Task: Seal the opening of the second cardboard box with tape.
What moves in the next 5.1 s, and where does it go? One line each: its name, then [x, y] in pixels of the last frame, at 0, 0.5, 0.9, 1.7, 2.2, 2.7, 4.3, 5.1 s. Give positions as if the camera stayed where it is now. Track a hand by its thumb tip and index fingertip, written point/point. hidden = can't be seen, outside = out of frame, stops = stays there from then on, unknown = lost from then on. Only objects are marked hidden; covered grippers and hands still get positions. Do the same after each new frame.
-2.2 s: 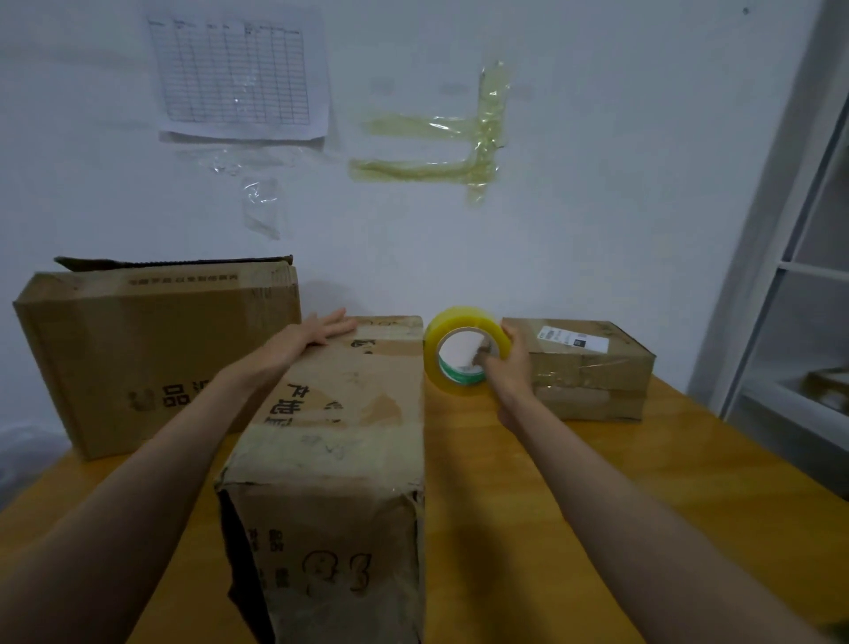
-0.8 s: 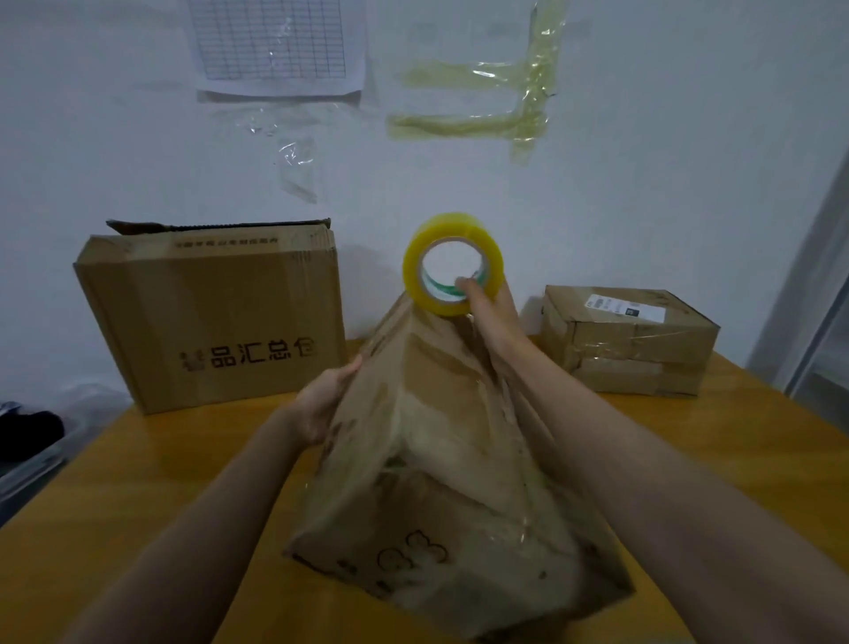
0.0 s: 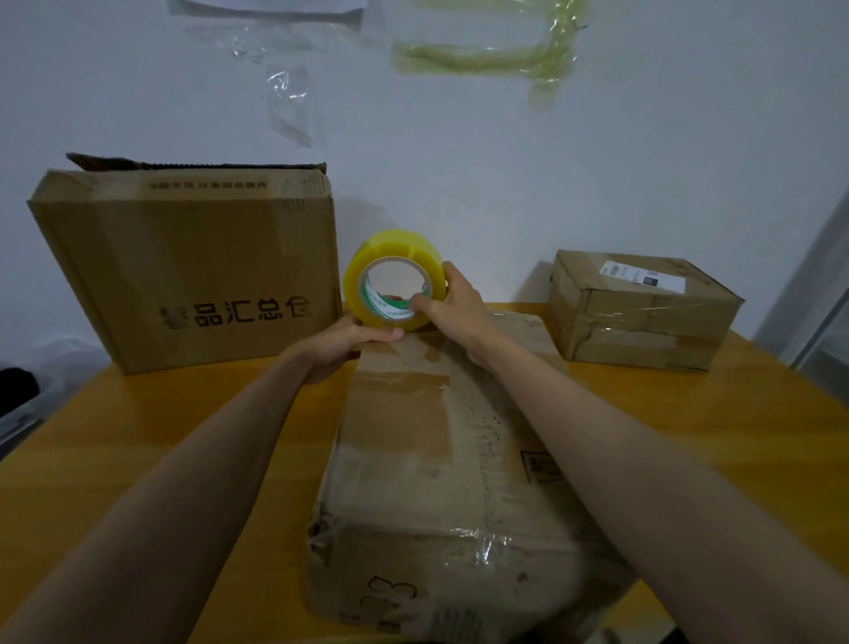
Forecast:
worn cardboard box with shipping label: [451, 471] [459, 458] [456, 456] [454, 460] [455, 460] [426, 448] [417, 420] [394, 439]
yellowish roll of packing tape: [394, 280] [539, 300] [539, 299] [596, 313] [583, 374] [577, 340] [558, 223] [445, 240]
left hand: [409, 337]/[406, 313] [408, 334]/[408, 305] [452, 347]/[397, 299] [508, 358]/[454, 303] [470, 308]/[428, 289] [389, 299]/[347, 312] [424, 268]/[422, 244] unknown
right hand: [409, 297]/[420, 282] [561, 298]/[559, 266] [546, 307]/[568, 292] [614, 306]/[614, 285] [576, 383]/[596, 390] [548, 361]/[534, 374] [571, 193]/[590, 162] unknown

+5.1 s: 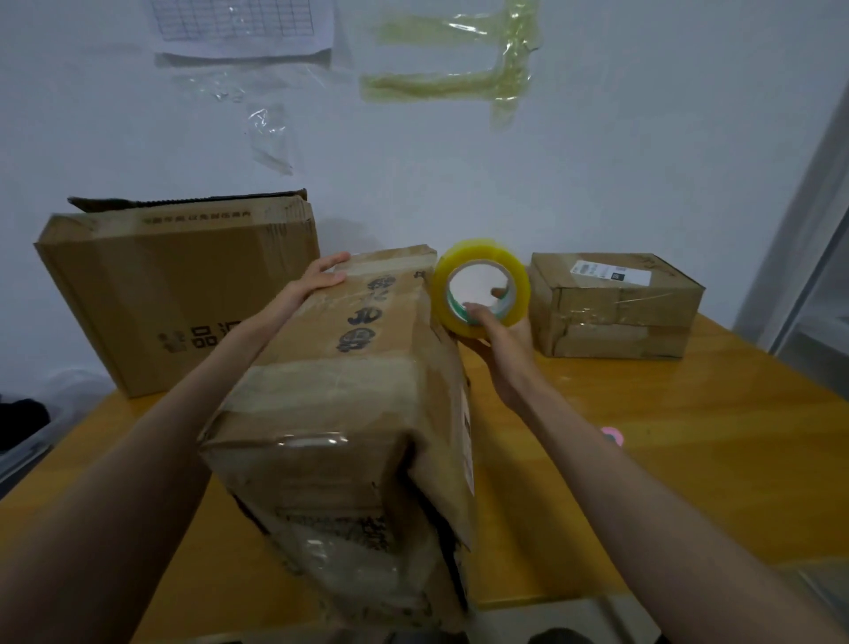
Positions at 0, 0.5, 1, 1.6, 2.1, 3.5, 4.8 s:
worn cardboard box with shipping label: [373, 435] [363, 446] [389, 462] [392, 465] [381, 456] [368, 455] [405, 459]
yellowish roll of packing tape: [408, 252] [350, 266] [316, 310] [328, 304] [530, 303] [518, 378] [518, 378]
small pink cutter: [612, 437] [612, 437] [612, 437] [612, 437] [612, 437] [593, 400] [488, 332]

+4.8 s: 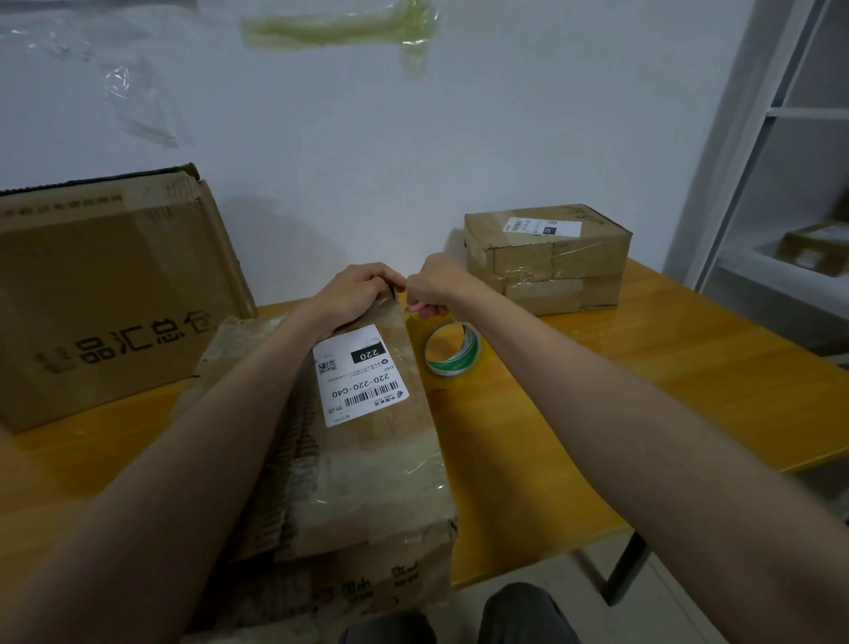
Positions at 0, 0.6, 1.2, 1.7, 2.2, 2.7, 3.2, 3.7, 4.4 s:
yellowish roll of packing tape: [447, 345] [447, 345] [447, 345] [452, 357] [499, 367] [504, 372] [510, 368] [509, 372] [546, 407]
small pink cutter: [417, 304] [472, 287] [520, 369] hidden hidden hidden hidden hidden [517, 366]
left hand: [379, 287]/[406, 286] [406, 300]/[410, 289] [393, 301]/[411, 293] [409, 279]/[407, 281] [505, 348]/[465, 337] [479, 322]/[488, 330] [488, 315]/[495, 317] [491, 335]/[480, 303] [397, 248]/[380, 258]
right hand: [415, 292]/[418, 301] [475, 283]/[472, 284] [520, 368]/[523, 370] [454, 358]/[447, 307] [489, 386]/[503, 339] [488, 373]/[494, 356] [493, 363]/[505, 349] [497, 375]/[508, 359] [553, 369]/[575, 359]

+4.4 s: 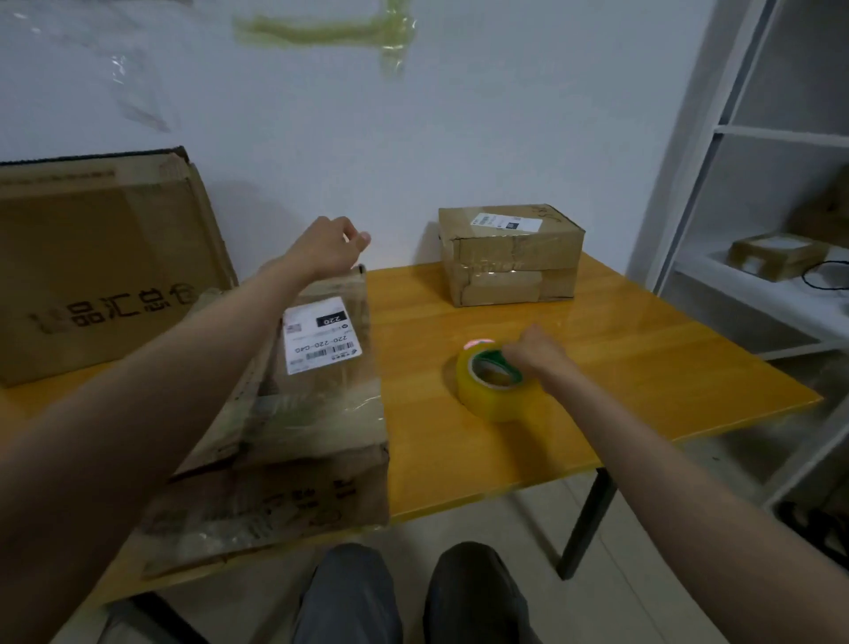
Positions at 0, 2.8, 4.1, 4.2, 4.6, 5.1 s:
worn cardboard box with shipping label: [279, 405] [261, 413] [266, 419] stops
right hand: [503, 346]/[526, 340] [374, 285]/[378, 299] [311, 355]/[328, 320] [304, 357]/[331, 322] [304, 362]/[326, 317] [326, 348]/[347, 322]

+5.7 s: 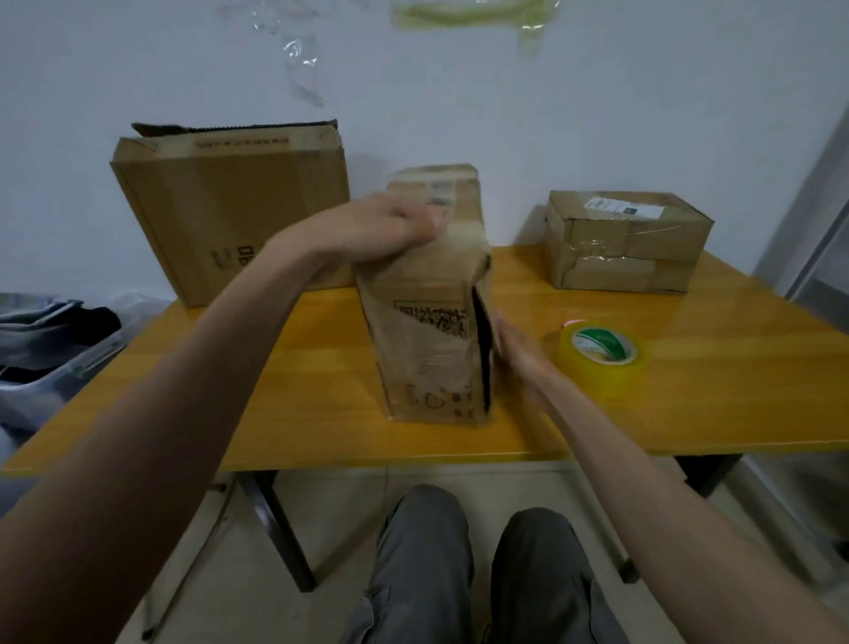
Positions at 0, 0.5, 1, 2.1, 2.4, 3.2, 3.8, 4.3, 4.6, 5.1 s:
worn cardboard box with shipping label: [431, 292] [454, 291] [480, 288] [430, 333] [429, 337] [415, 333] [473, 198] [449, 231] [473, 268] [489, 260]
left hand: [451, 212]/[454, 217] [387, 164]/[441, 180] [412, 289]/[457, 312] [464, 241]/[428, 214] [488, 234]/[448, 221] [562, 240]/[529, 230] [474, 130]/[464, 156] [375, 188]/[388, 214] [385, 239]/[402, 257] [413, 221]/[443, 237]
right hand: [499, 300]/[476, 313] [470, 231]/[489, 205] [524, 229]/[531, 210] [500, 293]/[482, 312] [504, 295]/[489, 312] [499, 293]/[489, 314] [470, 172]/[525, 143] [399, 218]/[416, 173] [422, 289]/[439, 221] [433, 287]/[433, 244]

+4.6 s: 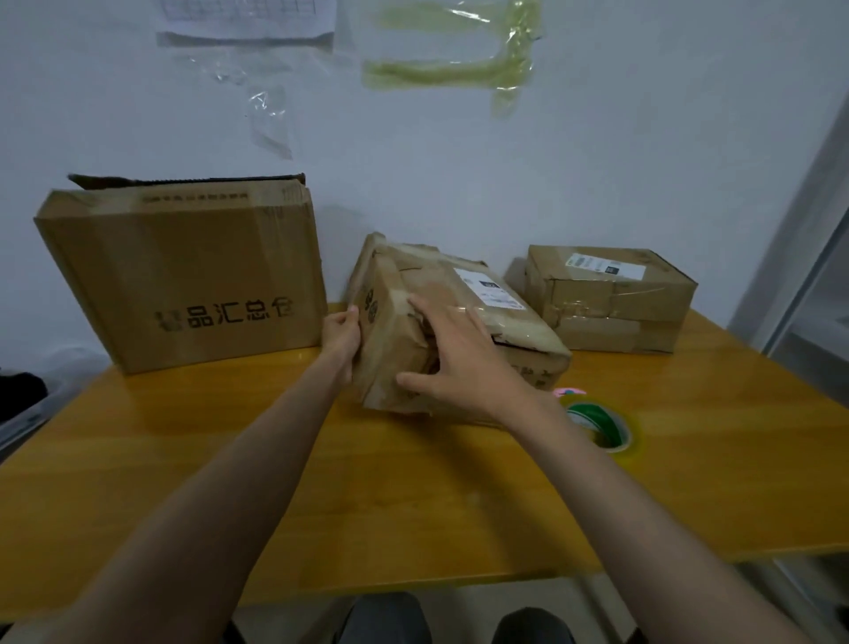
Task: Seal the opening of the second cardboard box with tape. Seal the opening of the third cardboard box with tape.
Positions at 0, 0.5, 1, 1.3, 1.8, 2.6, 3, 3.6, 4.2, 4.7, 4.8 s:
worn cardboard box with shipping label: [451, 329] [468, 317] [495, 308] [495, 308] [495, 308] [495, 308] hidden hidden hidden hidden hidden
yellowish roll of packing tape: [596, 432] [596, 432] [596, 432] [596, 432] [596, 432] [596, 432] [596, 432] [601, 410] [694, 379] [695, 392] [694, 380]
large flat cardboard box with printed characters: [188, 275] [188, 275] [188, 275] [193, 264] [171, 285] [330, 419] [363, 423] stops
left hand: [354, 302]/[373, 320] [384, 282]/[417, 298] [211, 234]/[171, 220] [53, 249]/[28, 272] [15, 266]/[30, 293] [85, 349]/[132, 362] [173, 323]/[107, 290] [420, 258]/[424, 237] [677, 297]/[694, 248] [706, 365]/[686, 279] [686, 372]/[710, 281]
right hand: [392, 373]/[411, 292] [406, 356]/[407, 308] [316, 253]/[342, 234] [290, 261]/[317, 246] [284, 265]/[311, 268] [510, 335]/[506, 343] [589, 395]/[584, 384] [602, 424]/[604, 411] [658, 425]/[672, 415] [674, 455]/[726, 421] [722, 432]/[812, 396]

